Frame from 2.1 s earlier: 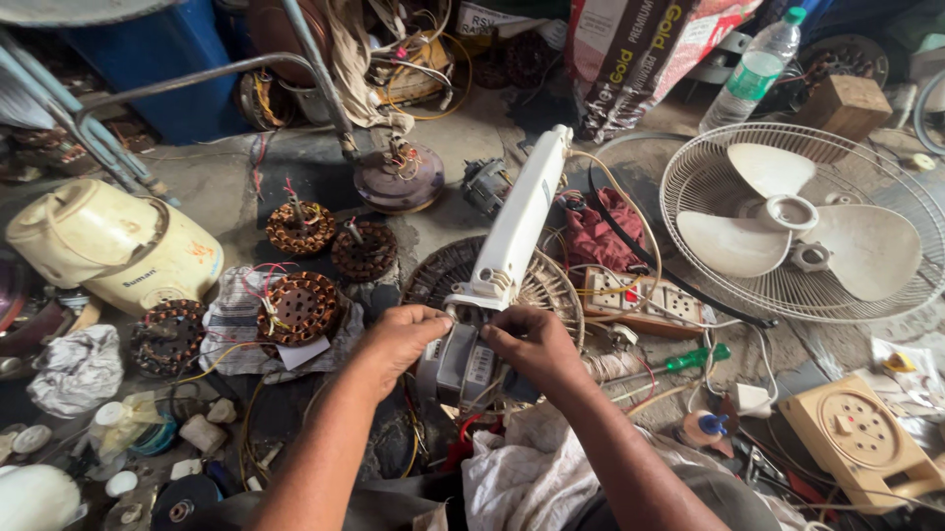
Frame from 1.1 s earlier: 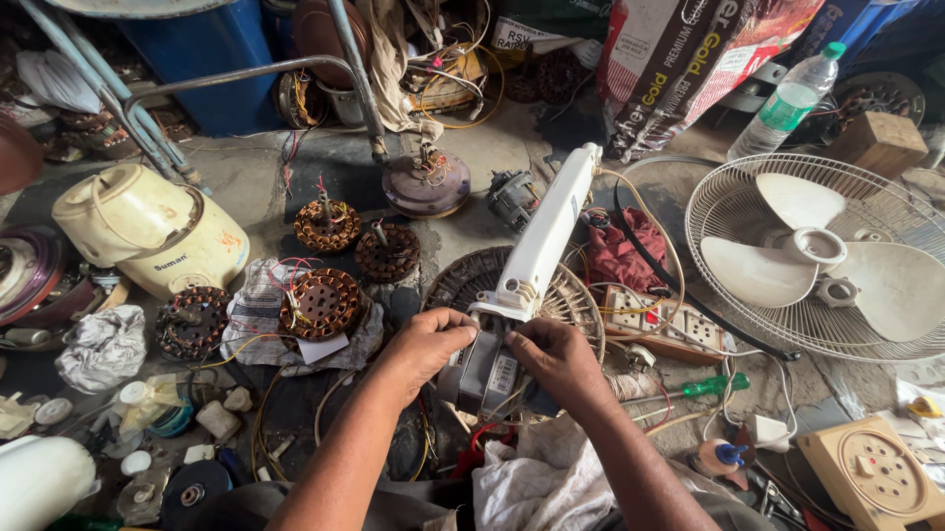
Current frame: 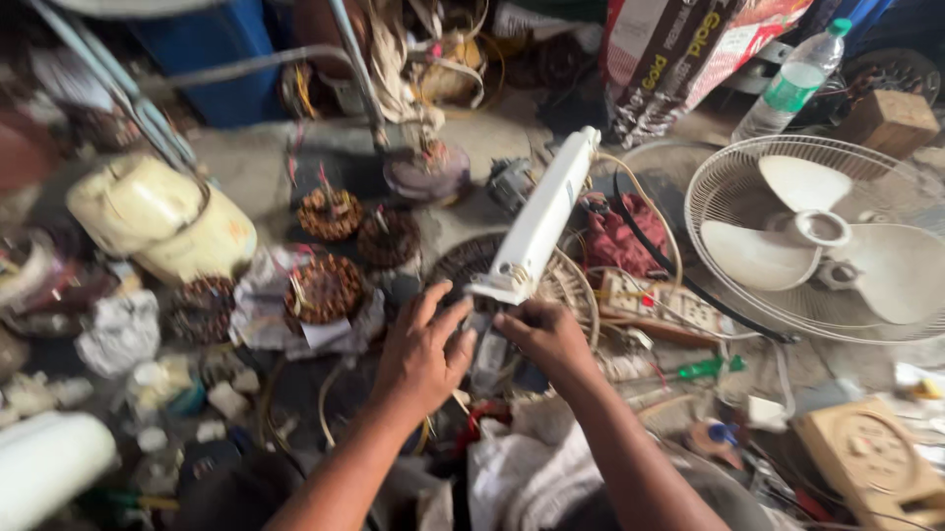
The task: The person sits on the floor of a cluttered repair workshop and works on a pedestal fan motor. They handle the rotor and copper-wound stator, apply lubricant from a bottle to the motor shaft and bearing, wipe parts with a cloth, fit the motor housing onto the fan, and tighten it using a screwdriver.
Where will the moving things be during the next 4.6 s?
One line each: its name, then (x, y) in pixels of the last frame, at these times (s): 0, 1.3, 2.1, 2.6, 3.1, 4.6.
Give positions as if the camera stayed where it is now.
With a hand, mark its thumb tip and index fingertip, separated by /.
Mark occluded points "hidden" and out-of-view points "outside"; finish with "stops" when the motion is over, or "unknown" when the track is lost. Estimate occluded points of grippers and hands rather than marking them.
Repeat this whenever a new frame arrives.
fan motor with white mounting arm: (493, 324) (470, 343) (470, 343) (470, 343) (481, 326) (480, 329)
stained white cloth: (534, 466) (461, 481) outside (395, 505) (416, 471) (416, 471)
yellow-handled screwdriver: hidden hidden hidden hidden (617, 373) (552, 357)
left hand: (474, 337)/(463, 307) (392, 464)/(357, 432) (204, 485)/(211, 448) (442, 521)/(430, 483) (509, 364)/(463, 301) (502, 367)/(472, 317)
right hand: (502, 323)/(508, 334) (534, 505)/(526, 483) outside/(480, 530) (530, 504)/(532, 503) (604, 330)/(596, 313) (565, 369)/(557, 349)

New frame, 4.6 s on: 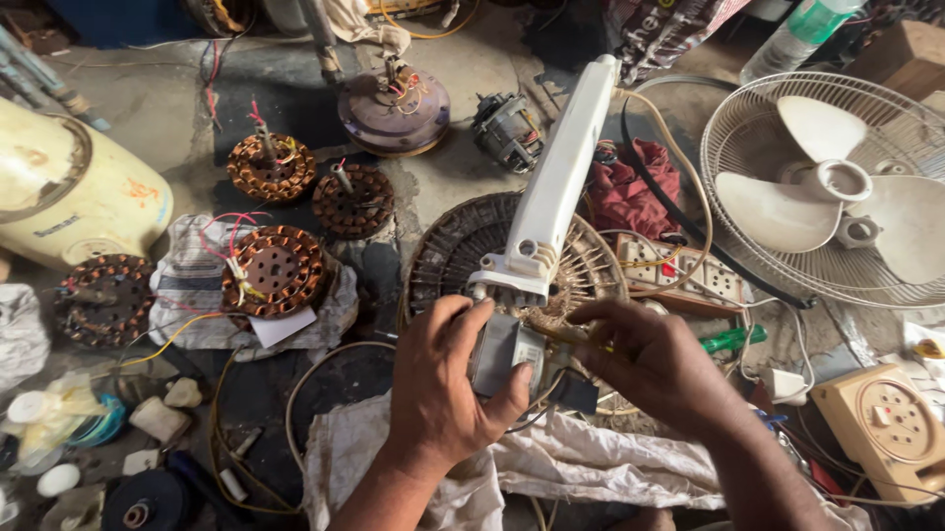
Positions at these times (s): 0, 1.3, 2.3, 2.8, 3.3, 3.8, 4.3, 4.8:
fan motor with white mounting arm: (509, 327) (515, 326) (513, 330) (511, 325) (518, 302) (516, 287) (514, 327) (515, 325)
yellow-handled screwdriver: (570, 338) hidden (560, 337) (590, 340) (584, 334) (574, 331) (563, 327) (572, 324)
left hand: (529, 366)/(482, 301) (524, 382)/(484, 303) (520, 411)/(487, 301) (522, 413)/(490, 297) (501, 293)/(513, 267) (537, 278)/(503, 223) (525, 415)/(497, 283) (526, 404)/(490, 278)
right hand: (587, 353)/(574, 328) (574, 351)/(562, 334) (579, 360)/(573, 334) (580, 352)/(569, 328) (582, 348)/(585, 323) (576, 350)/(560, 319) (589, 357)/(555, 326) (577, 327)/(558, 321)

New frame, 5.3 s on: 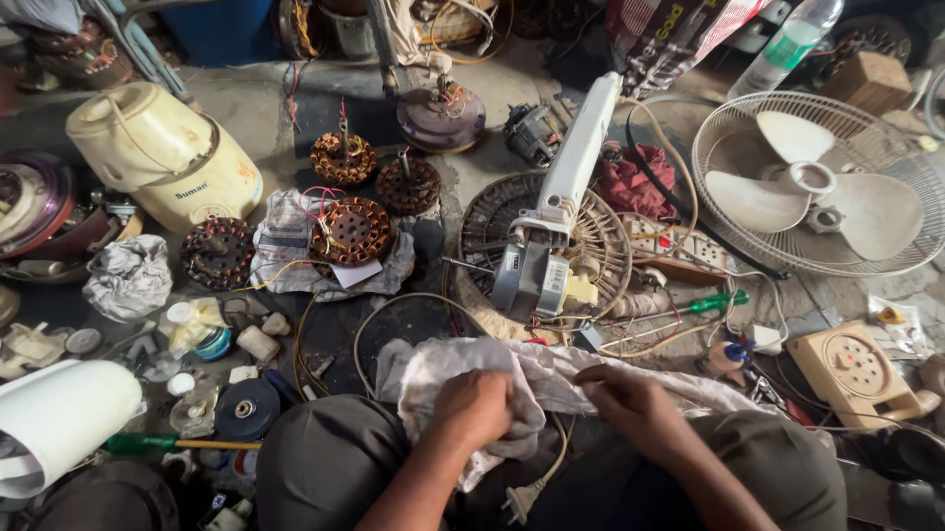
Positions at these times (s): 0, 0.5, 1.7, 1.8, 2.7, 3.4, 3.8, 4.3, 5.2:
stained white cloth: (465, 406) (493, 405) stops
yellow-handled screwdriver: (583, 332) (580, 386) (576, 382) (565, 378) (576, 354) (564, 354) (597, 346) (601, 336) (584, 339)
left hand: (516, 398)/(509, 392) (545, 372)/(542, 374) (536, 340)/(531, 319) (506, 334)/(503, 320) (512, 325)/(516, 253) (479, 293)/(485, 259) (483, 313)/(481, 263) stops
right hand: (591, 393)/(583, 384) (569, 398)/(563, 380) (574, 394)/(571, 368) (569, 390)/(563, 369) (579, 364)/(585, 352) (563, 367)/(570, 350) (604, 359)/(601, 341) (613, 351)/(608, 323) (587, 348)/(583, 326)

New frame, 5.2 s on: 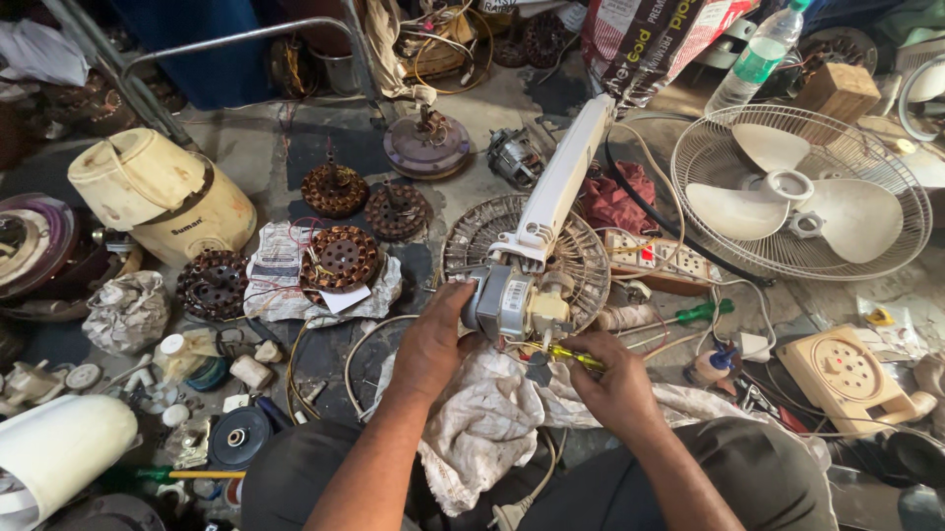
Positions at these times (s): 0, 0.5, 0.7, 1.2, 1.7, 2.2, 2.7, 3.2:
left hand: (475, 338)/(469, 284) (480, 338)/(468, 284) (474, 336)/(470, 284) (479, 334)/(472, 285) (480, 336)/(474, 285) (465, 325)/(485, 268) (482, 330)/(495, 278) (476, 330)/(495, 278)
right hand: (573, 364)/(568, 343) (577, 367)/(571, 344) (576, 366)/(569, 344) (581, 345)/(590, 331) (585, 349)/(586, 339) (597, 352)/(592, 353) (598, 376)/(597, 349) (591, 366)/(596, 379)

